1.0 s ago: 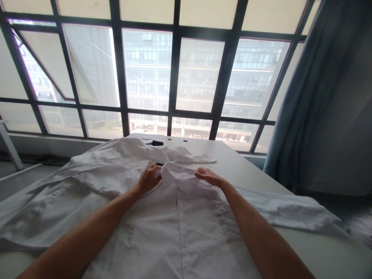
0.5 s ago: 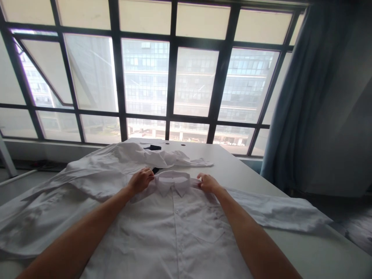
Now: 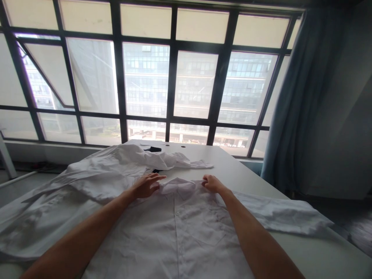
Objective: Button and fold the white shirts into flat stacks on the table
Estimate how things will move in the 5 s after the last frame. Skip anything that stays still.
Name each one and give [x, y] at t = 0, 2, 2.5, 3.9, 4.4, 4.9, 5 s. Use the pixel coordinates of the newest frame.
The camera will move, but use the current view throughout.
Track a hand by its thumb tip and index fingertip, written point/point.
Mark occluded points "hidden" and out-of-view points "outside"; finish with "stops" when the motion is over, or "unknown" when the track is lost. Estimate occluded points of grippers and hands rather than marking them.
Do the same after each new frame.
white button-up shirt: [176, 232] [179, 212] [179, 214] [176, 220] [181, 221] stops
left hand: [158, 186]/[166, 179] [124, 179]/[120, 174] [86, 173]/[84, 170] [150, 171]/[140, 167] unknown
right hand: [205, 184]/[203, 182] [210, 208]/[213, 193] [216, 207]/[217, 197] [199, 197]/[193, 196] [211, 224]/[208, 204] [220, 238]/[219, 237] [218, 232]/[219, 228]

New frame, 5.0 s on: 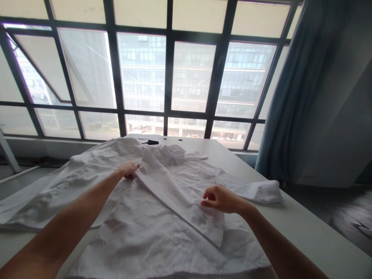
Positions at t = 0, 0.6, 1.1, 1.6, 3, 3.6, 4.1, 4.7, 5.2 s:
white button-up shirt: [172, 203] [172, 204] [173, 200] [171, 201] [170, 210] [168, 210] [171, 212] [172, 214] [175, 226]
left hand: [143, 166]/[138, 172] [142, 166]/[135, 171] [148, 151]/[147, 152] [151, 155]/[147, 155] [140, 186]/[141, 178] [142, 206]/[148, 193] [140, 205]/[144, 195] [141, 214]/[148, 193] [153, 199]/[154, 189]
right hand: [203, 207]/[205, 205] [204, 200]/[212, 207] [204, 201]/[202, 199] [196, 205]/[194, 190] [245, 161]/[247, 161] [196, 190]/[193, 183] [206, 181]/[206, 182] [211, 181]/[209, 182] [202, 174]/[206, 175]

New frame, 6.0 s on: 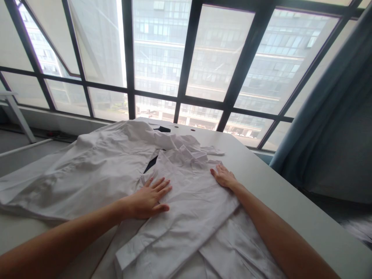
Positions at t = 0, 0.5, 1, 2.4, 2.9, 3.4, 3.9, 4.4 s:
white button-up shirt: [191, 225] [190, 219] [189, 215] [193, 217] [199, 229] [210, 238] [217, 241] [215, 245]
left hand: [169, 209]/[174, 190] [171, 175]/[169, 166] [172, 160]/[171, 154] [159, 180]/[160, 170] [149, 199]/[149, 182] [176, 220]/[173, 208] [189, 262]/[185, 228] outside/[206, 258]
right hand: [211, 170]/[215, 166] [215, 169]/[218, 164] [216, 168]/[219, 164] [226, 195]/[232, 180] [250, 209]/[254, 209] [259, 217]/[250, 210] [266, 226]/[256, 215] [223, 223]/[213, 204]

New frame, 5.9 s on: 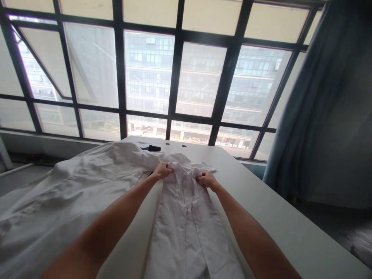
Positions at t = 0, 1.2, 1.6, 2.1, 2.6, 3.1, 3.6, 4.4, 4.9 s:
white button-up shirt: [186, 225] [183, 236] [185, 240] [184, 247] [183, 239] [183, 244] [183, 241] [187, 261] [193, 256]
right hand: [196, 178]/[197, 179] [221, 253]/[224, 240] [227, 272]/[219, 243] outside/[197, 246] outside outside outside/[189, 240] outside outside

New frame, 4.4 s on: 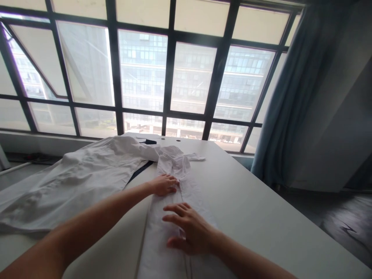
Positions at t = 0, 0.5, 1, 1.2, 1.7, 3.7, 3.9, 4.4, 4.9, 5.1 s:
white button-up shirt: [176, 211] [179, 207] [178, 210] [179, 208] [176, 208] [175, 197] [176, 204] [175, 199] stops
left hand: [176, 189]/[180, 184] [184, 177]/[188, 174] [193, 179]/[192, 172] [194, 173]/[191, 166] [182, 169]/[185, 167] [158, 178]/[161, 186] [163, 180]/[158, 186] [158, 173]/[155, 172] [158, 175]/[157, 169] [157, 173]/[158, 167]
right hand: [166, 245]/[162, 222] [165, 268]/[153, 229] [163, 265]/[149, 238] [161, 260]/[151, 238] [184, 216]/[176, 206] [202, 191]/[195, 199] [194, 188]/[195, 195] [194, 182]/[195, 179] [193, 190]/[190, 180] [194, 186]/[192, 177]

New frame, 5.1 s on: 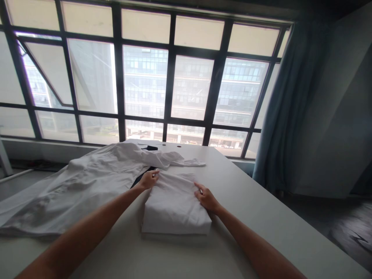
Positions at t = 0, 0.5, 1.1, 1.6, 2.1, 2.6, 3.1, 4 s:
white button-up shirt: [176, 204] [177, 202] [173, 189] [172, 193] [173, 195] [174, 195] [173, 195] [179, 237]
left hand: [158, 178]/[160, 172] [157, 200]/[152, 194] [156, 191]/[153, 188] [152, 206]/[151, 196] [151, 208]/[149, 201] [162, 206]/[166, 200] [163, 212]/[166, 200] [160, 211]/[158, 207]
right hand: [195, 191]/[193, 182] [201, 209]/[200, 199] [195, 196]/[197, 184] [194, 204]/[196, 193] [195, 209]/[196, 199] [192, 202]/[187, 190] [179, 209]/[181, 196] [188, 206]/[189, 198]

